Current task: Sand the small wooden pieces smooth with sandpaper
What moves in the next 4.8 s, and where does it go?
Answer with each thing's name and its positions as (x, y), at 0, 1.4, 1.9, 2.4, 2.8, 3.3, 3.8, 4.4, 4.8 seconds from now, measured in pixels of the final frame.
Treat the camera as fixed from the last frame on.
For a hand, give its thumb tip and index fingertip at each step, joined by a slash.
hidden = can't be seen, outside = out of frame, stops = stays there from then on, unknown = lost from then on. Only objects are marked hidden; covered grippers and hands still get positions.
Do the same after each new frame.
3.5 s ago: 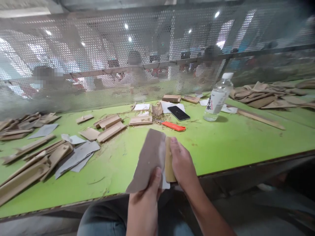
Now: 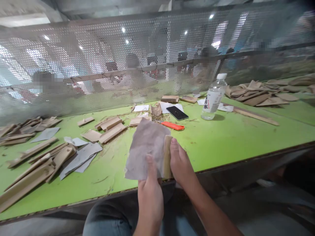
gray sandpaper sheet with printed white back: (147, 149) (139, 148) (139, 150) (140, 140) (136, 141) (138, 145) (136, 154) (135, 165) (137, 143)
small curved bamboo piece: hidden (160, 151) (158, 154) (153, 163) (150, 164) (156, 158) (152, 167) (157, 154) (152, 161)
left hand: (150, 153)/(154, 155) (142, 155)/(146, 155) (146, 155)/(148, 154) (151, 147)/(150, 146) (146, 151)/(146, 147) (147, 154)/(151, 159) unknown

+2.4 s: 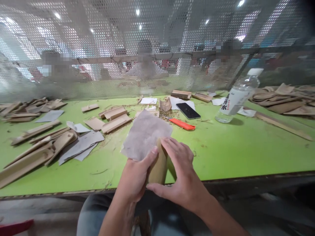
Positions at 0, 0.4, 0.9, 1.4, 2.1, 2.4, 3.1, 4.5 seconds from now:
gray sandpaper sheet with printed white back: (146, 136) (141, 136) (143, 141) (140, 150) (137, 163) (142, 139) (139, 154) (147, 146)
small curved bamboo piece: (158, 165) (155, 164) (161, 158) (157, 167) (163, 154) (157, 160) (163, 150) (163, 155)
left hand: (158, 145)/(156, 143) (152, 149)/(151, 144) (153, 153)/(156, 159) unknown
right hand: (147, 186)/(162, 141) (146, 188)/(161, 141) (152, 174)/(167, 137) (147, 194)/(157, 145) (153, 168)/(166, 137) (149, 179)/(157, 144) (153, 164)/(165, 138) (155, 168)/(169, 138)

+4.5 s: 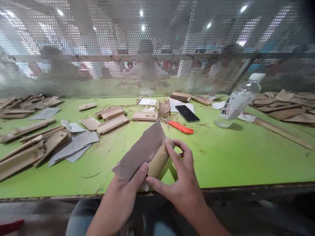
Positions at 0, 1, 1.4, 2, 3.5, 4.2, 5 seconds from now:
gray sandpaper sheet with printed white back: (142, 151) (145, 143) (138, 158) (118, 144) (147, 154) (148, 145) (129, 139)
small curved bamboo piece: (159, 160) (155, 165) (170, 150) (176, 147) (168, 168) (160, 163) (151, 156)
left hand: (149, 164)/(149, 163) (153, 154)/(156, 153) (139, 165)/(139, 161) (123, 150)/(127, 151) (146, 159)/(151, 158) (144, 161)/(148, 171) (136, 154)/(131, 169)
right hand: (150, 174)/(166, 142) (146, 183)/(155, 148) (160, 160)/(177, 136) (199, 135)/(164, 137) (168, 150)/(167, 153) (171, 148)/(168, 152) (148, 163)/(149, 158)

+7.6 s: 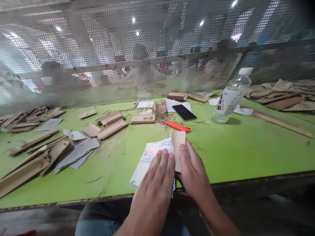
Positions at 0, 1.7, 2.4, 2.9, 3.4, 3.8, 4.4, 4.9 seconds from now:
gray sandpaper sheet with printed white back: (153, 163) (163, 166) (170, 156) (176, 148) (183, 154) (177, 138) (173, 136) (171, 134)
small curved bamboo piece: (179, 149) (183, 148) (175, 151) (181, 160) (187, 148) (182, 161) (186, 147) (176, 159)
left hand: (163, 183)/(174, 159) (183, 193)/(174, 157) (168, 146)/(173, 148) (170, 137)/(178, 151) (182, 152)/(185, 147) (172, 128)/(176, 144) unknown
right hand: (181, 144)/(179, 137) (186, 146)/(187, 134) (175, 158)/(176, 137) (184, 154)/(180, 138) (191, 148)/(190, 135) (185, 156)/(182, 138) (192, 145)/(192, 134) (178, 152)/(178, 136)

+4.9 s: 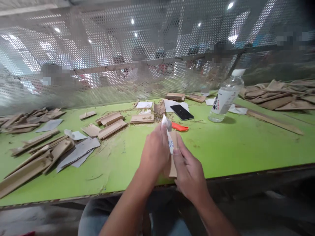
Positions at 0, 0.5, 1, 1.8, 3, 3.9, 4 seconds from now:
gray sandpaper sheet with printed white back: (167, 132) (138, 132) (147, 130) (152, 129) (152, 129) (152, 129) (157, 128)
small curved bamboo piece: (173, 155) (174, 139) (175, 139) (168, 145) (165, 148) (178, 145) (177, 145)
left hand: (164, 125)/(169, 137) (133, 128)/(141, 130) (150, 142)/(152, 135) (159, 144)/(151, 161) (160, 147)/(164, 152) (157, 147)/(159, 133) (158, 146)/(159, 135)
right hand: (175, 149)/(175, 134) (173, 136)/(176, 131) (172, 135)/(180, 129) (164, 146)/(165, 138) (170, 142)/(165, 135) (171, 142)/(167, 143) (172, 142)/(167, 144)

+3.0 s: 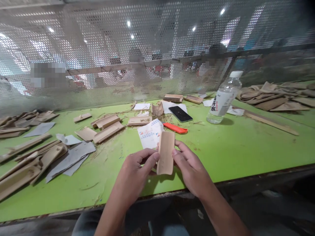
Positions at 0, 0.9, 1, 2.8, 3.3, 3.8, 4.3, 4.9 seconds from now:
gray sandpaper sheet with printed white back: (150, 134) (150, 134) (158, 132) hidden (174, 159) (173, 147) (168, 152) (164, 138)
small curved bamboo piece: (166, 153) (179, 150) (179, 150) (167, 158) (167, 156) (172, 157) stops
left hand: (161, 153)/(165, 157) (157, 151)/(158, 136) (157, 150)/(158, 139) unknown
right hand: (171, 147)/(165, 138) (173, 147)/(168, 148) (173, 147)/(168, 149) (165, 157)/(157, 150) (164, 154)/(159, 150) (170, 156)/(158, 154) (169, 157)/(162, 155) (171, 158)/(170, 136)

